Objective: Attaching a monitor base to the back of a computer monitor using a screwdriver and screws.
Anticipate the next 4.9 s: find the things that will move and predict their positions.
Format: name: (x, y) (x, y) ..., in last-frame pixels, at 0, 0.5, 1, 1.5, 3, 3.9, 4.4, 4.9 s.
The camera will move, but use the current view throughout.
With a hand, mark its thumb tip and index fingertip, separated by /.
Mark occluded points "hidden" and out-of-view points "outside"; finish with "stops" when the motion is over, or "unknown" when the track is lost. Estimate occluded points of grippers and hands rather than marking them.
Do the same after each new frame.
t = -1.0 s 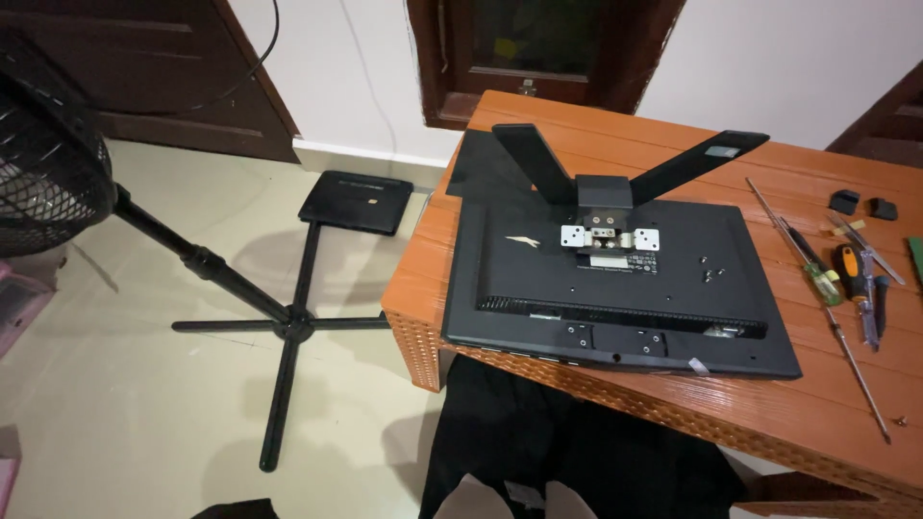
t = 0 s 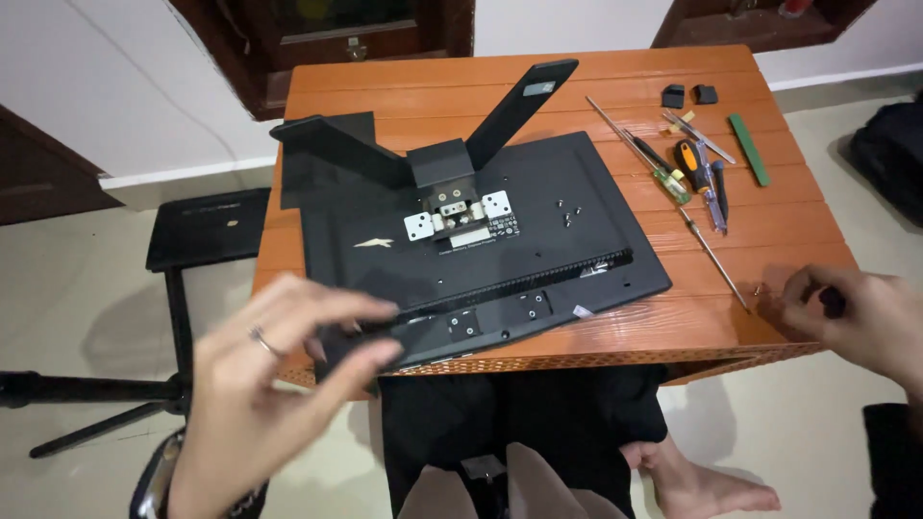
black V-shaped monitor base with metal hinge: (440, 164) (440, 164) (440, 164) (429, 172) (414, 171) (420, 171) (431, 168) (433, 167)
black-handled screwdriver: (832, 301) (813, 301) hidden hidden (465, 185) (470, 180) (497, 109) (460, 136)
small metal screw: (756, 293) hidden hidden hidden (436, 213) (437, 214) (425, 215) (428, 214)
left hand: (399, 352)/(390, 319) (387, 272)/(386, 258) (410, 240)/(409, 225) (419, 206)/(421, 195) (406, 212)/(403, 214) (425, 233)/(428, 221) (426, 233)/(427, 223) (432, 239)/(430, 218)
right hand: (780, 304)/(800, 309) (761, 304)/(753, 285) unknown

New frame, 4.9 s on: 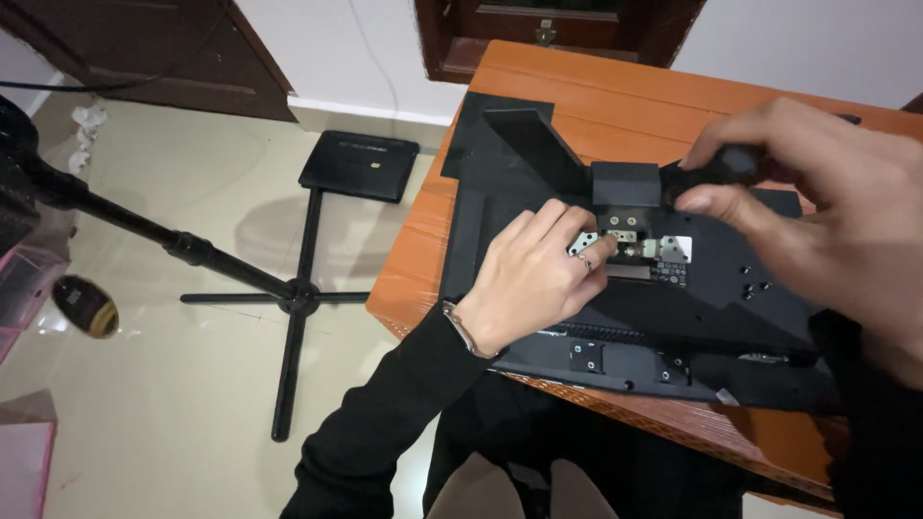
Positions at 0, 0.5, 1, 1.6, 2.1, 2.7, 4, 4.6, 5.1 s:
black-handled screwdriver: (707, 173) (683, 180) (677, 184) (667, 194) (657, 194) (648, 201) (660, 196) (664, 192) (654, 203)
left hand: (599, 259)/(607, 238) (597, 256)/(609, 237) (598, 257)/(610, 238) (605, 256)/(608, 238) (601, 257)/(611, 237) (601, 257)/(609, 236) (582, 256)/(594, 233) stops
right hand: (681, 193)/(693, 159) (660, 198)/(679, 166) (653, 200)/(673, 170) (660, 190)/(665, 179) (610, 219)/(667, 172) (639, 184)/(645, 165) (670, 197)/(657, 157) (644, 173)/(674, 136) (666, 198)/(630, 179)

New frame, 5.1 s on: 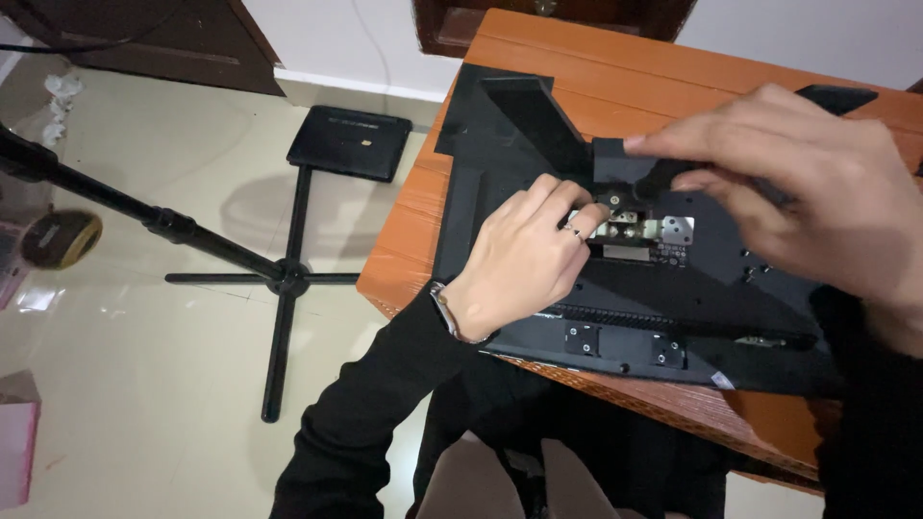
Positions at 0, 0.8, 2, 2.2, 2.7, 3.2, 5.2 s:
black V-shaped monitor base with metal hinge: (622, 161) (621, 162) (616, 162) (615, 164) (627, 169) (623, 168) (635, 175)
black-handled screwdriver: (660, 176) (660, 174) (651, 164) (652, 164) (776, 126) (699, 161) hidden
left hand: (573, 231)/(596, 212) (574, 231)/(596, 210) (580, 229)/(595, 207) (578, 228)/(597, 204) (579, 225)/(594, 208) (578, 227)/(595, 206) (578, 221)/(606, 196)
right hand: (673, 171)/(636, 151) (660, 188)/(630, 133) (629, 175)/(649, 151) (628, 179)/(652, 147) (793, 107)/(775, 109) (716, 146)/(702, 133) unknown

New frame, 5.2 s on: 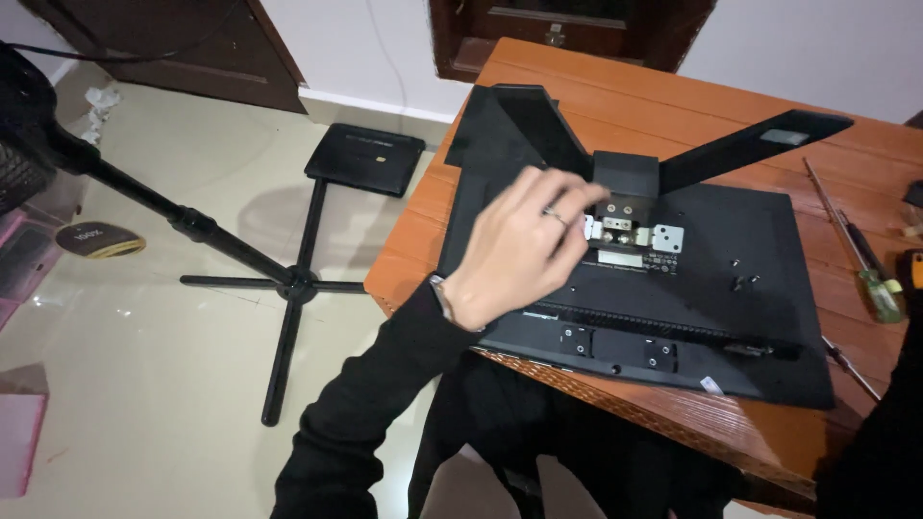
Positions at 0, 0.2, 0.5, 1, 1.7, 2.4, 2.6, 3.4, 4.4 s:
black V-shaped monitor base with metal hinge: (626, 174) (626, 174) (627, 181) (623, 195) (660, 218) (674, 489) (645, 450) (632, 411) (642, 407)
black-handled screwdriver: hidden hidden (853, 140) (905, 184) (839, 353) outside (765, 516) (756, 514) (751, 507)
left hand: (575, 218)/(601, 195) (535, 126)/(545, 86) (515, 34)/(496, 127) (530, 91)/(547, 124) (518, 283)/(550, 208) (486, 419)/(521, 438) (485, 415)/(530, 416) (495, 407)/(523, 399) (497, 426)/(521, 405)

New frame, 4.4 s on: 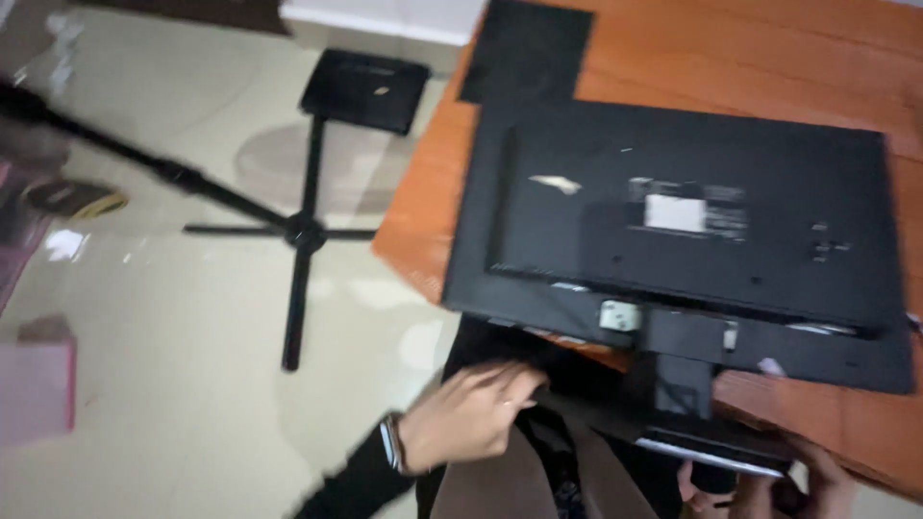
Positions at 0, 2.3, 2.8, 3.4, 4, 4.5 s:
black V-shaped monitor base with metal hinge: (678, 392) (654, 357) (654, 362) (654, 389) (645, 390) (666, 397)
black-handled screwdriver: (789, 495) hidden (774, 471) (780, 486) (793, 494) (842, 431)
right hand: (763, 442)/(792, 435) (753, 433)/(761, 425) (751, 436)/(755, 432) (740, 454)/(765, 441) (765, 460)/(765, 444) unknown

